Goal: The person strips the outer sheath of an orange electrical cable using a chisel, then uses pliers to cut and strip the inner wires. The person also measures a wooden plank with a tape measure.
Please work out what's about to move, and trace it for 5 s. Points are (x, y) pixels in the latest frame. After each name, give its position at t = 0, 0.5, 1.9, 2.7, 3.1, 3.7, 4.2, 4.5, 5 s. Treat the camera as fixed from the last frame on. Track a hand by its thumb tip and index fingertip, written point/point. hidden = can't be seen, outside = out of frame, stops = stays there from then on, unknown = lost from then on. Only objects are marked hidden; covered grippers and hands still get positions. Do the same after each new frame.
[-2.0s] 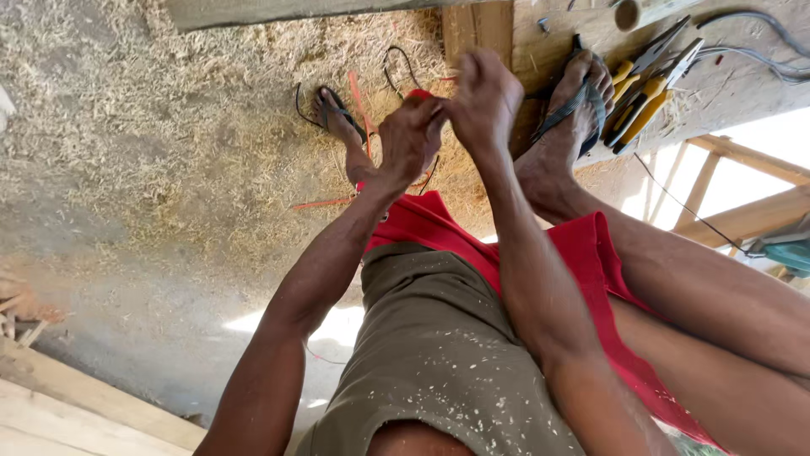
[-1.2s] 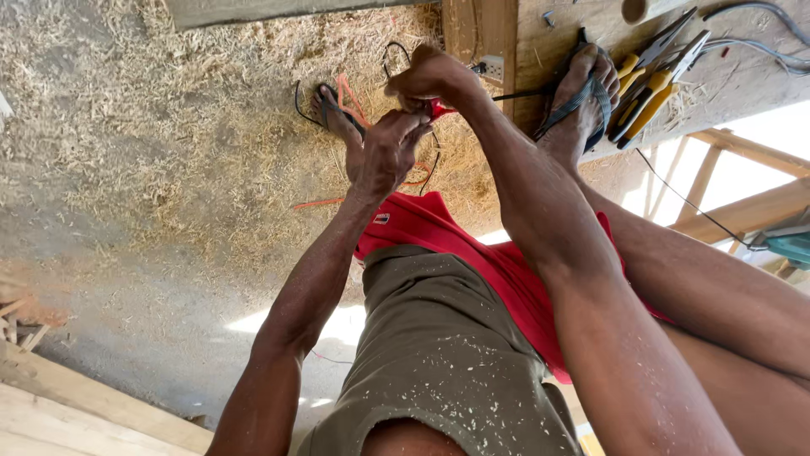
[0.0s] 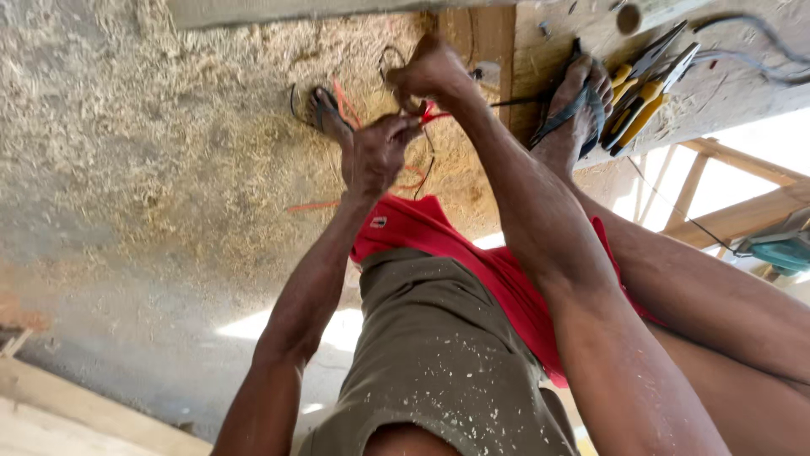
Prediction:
red electrical tape roll: (421, 104) (434, 133) (450, 96) (457, 113) (455, 131) (462, 95) (500, 81) (488, 115) (483, 91)
chisel with white handle: (648, 13) (648, 13) (648, 13) (648, 13) (648, 13) (648, 13) (648, 13) (648, 13) (532, 128)
orange electrical cable: (347, 108) (360, 102) (388, 94) (383, 104) (388, 88) (440, 180) (461, 195) (444, 197) (453, 184)
thin black power cord: (506, 103) (503, 102) (520, 106) (528, 109) (518, 105) (538, 107) (533, 103) (546, 122) (543, 104)
left hand: (423, 125)/(420, 116) (438, 109)/(434, 112) (448, 110)/(447, 107) (451, 135)/(445, 118) (448, 102)/(445, 107) (460, 135)/(447, 108) (496, 98)/(472, 53) (488, 131)/(456, 66) (478, 110)/(452, 66)
right hand: (391, 82)/(403, 88) (443, 127)/(450, 118) (421, 131)/(437, 124) (448, 74)/(459, 97) (430, 145)/(441, 132) (446, 79)/(445, 90) (599, 69)/(579, 83) outside/(681, 15) (559, 194)/(593, 156)

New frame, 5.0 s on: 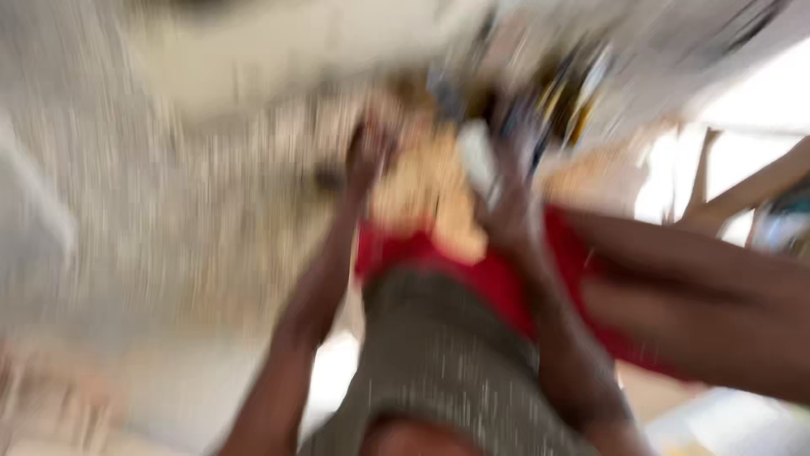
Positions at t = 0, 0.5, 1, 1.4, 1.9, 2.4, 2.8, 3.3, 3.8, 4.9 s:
red electrical tape roll: (382, 114) (374, 98) (365, 108) (364, 106) (364, 109) (378, 124) (381, 128) outside outside outside
chisel with white handle: (468, 139) (441, 162) (433, 172) (427, 164) (536, 69) (527, 36) (520, 10) outside stops
orange electrical cable: (395, 199) (399, 185) (391, 198) (394, 196) (400, 193) (403, 200) (411, 198) (414, 105) (420, 147) (558, 212)
thin black power cord: (452, 118) (451, 109) (448, 116) (450, 114) (452, 115) (452, 123) (455, 134) (459, 222) hidden (330, 278)
left hand: (400, 132)/(374, 102) (392, 101)/(364, 75) (384, 113)/(359, 87) (388, 114)/(354, 85) (370, 107)/(361, 100) (404, 134)/(373, 105) (397, 140)/(376, 114) (407, 9)/outside (423, 95)/(420, 96) (261, 187)/(263, 173)
right hand: (467, 183)/(488, 145) (448, 194)/(458, 151) (443, 210)/(450, 161) (437, 200)/(445, 153) (519, 121)/(555, 79) (537, 9)/(539, 12) (399, 153)/(397, 144) (433, 112)/(427, 110) (450, 113)/(448, 96) outside

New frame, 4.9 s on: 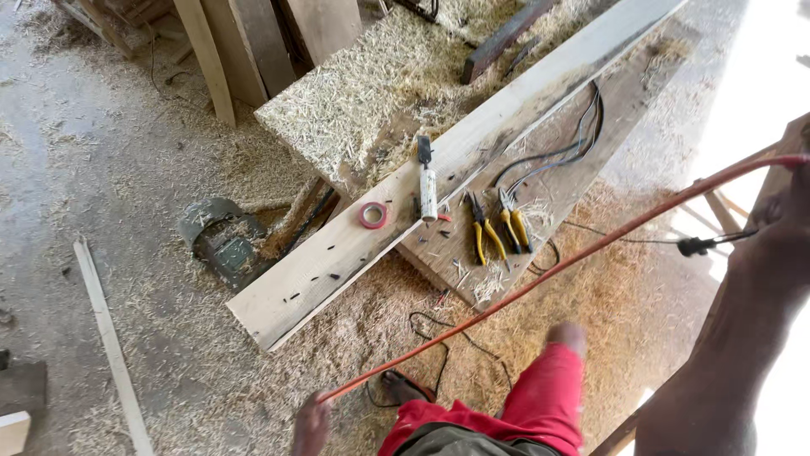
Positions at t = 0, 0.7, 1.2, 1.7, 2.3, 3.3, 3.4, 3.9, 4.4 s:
orange electrical cable: (544, 276) (459, 282) (488, 307) (423, 402) outside outside outside outside outside
left hand: (331, 393)/(330, 381) (354, 340)/(349, 324) (457, 369)/(463, 360) (408, 402)/(405, 395) (191, 367)/(191, 373) (71, 373)/(39, 406) (56, 382)/(54, 393) (101, 440)/(124, 437) outside
right hand: (802, 166)/(783, 173) (620, 332)/(614, 331) (471, 373)/(482, 331) (455, 420)/(448, 420) outside outside outside outside outside

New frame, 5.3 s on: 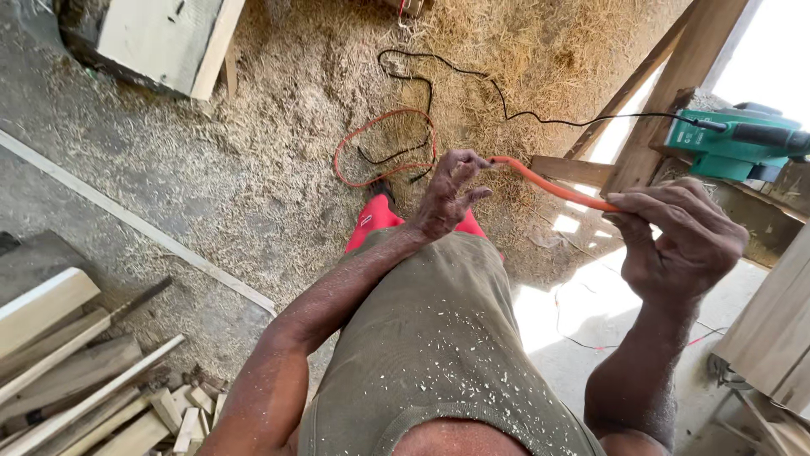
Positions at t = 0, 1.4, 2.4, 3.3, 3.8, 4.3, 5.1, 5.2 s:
orange electrical cable: (544, 185) (552, 161) (483, 198) (545, 61) (436, 31) outside outside outside
left hand: (484, 192)/(485, 169) (494, 126)/(496, 136) (467, 210)/(468, 210) (534, 89)/(538, 81) (440, 38)/(458, 44) outside outside outside
right hand: (606, 194)/(617, 192) (615, 187)/(614, 182) (498, 201)/(497, 191) (570, 41)/(563, 34) outside outside outside outside

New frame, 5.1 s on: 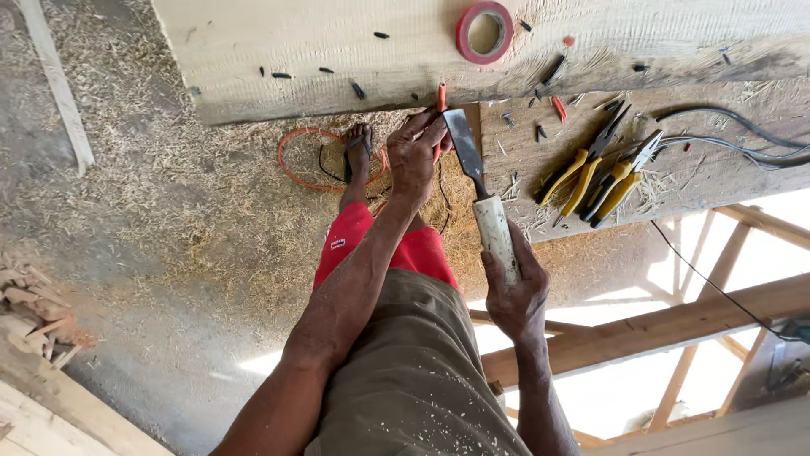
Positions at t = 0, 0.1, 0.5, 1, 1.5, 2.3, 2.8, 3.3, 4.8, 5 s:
chisel with white handle: (485, 203) (485, 200) (482, 192) (483, 186) (494, 186) (484, 177) (475, 182) (465, 177) (634, 55) (636, 25)
orange electrical cable: (440, 120) (442, 119) (444, 123) (445, 117) (450, 113) (438, 108) (437, 103) (435, 98) (469, 161) (492, 177)
left hand: (445, 120)/(449, 111) (444, 123)/(450, 118) (449, 123)/(450, 114) (445, 116)/(455, 123) (452, 115)/(457, 109) (442, 113)/(447, 106) (439, 113)/(444, 105) (437, 116)/(439, 103) (463, 180)/(465, 174) (483, 198)/(483, 187)
right hand: (488, 252)/(506, 219) (488, 253)/(506, 218) (488, 247)/(508, 209) (488, 238)/(509, 203) (502, 238)/(522, 201) (496, 233)/(517, 191) (478, 238)/(502, 198) (463, 230)/(491, 194) (600, 101)/(635, 87) (599, 80)/(654, 56)

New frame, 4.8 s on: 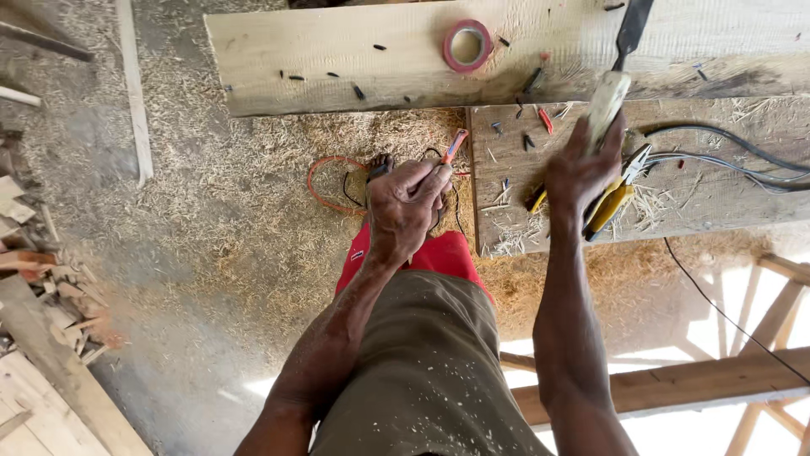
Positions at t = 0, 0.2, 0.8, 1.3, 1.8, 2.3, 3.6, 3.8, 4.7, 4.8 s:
chisel with white handle: (616, 76) (617, 51) (609, 58) stops
orange electrical cable: (449, 155) (466, 165) (534, 215) (506, 179) (486, 158) (478, 167) (415, 155) (409, 143) (426, 103) (427, 100)
left hand: (442, 171)/(446, 168) (457, 184)/(457, 175) (511, 230)/(510, 213) (486, 190)/(499, 182) (488, 157)/(496, 143) (485, 136)/(485, 135) (405, 106)/(407, 97) (397, 86)/(403, 80) (420, 117)/(422, 107) (420, 111)/(421, 102)
right hand: (586, 118)/(622, 106) (586, 100)/(638, 78) (581, 198)/(560, 199) (565, 182)/(538, 183) (518, 152)/(503, 169) (505, 167)/(489, 165) (441, 195)/(438, 206) (441, 190)/(435, 196) (593, 89)/(650, 70) (586, 82)/(650, 57)

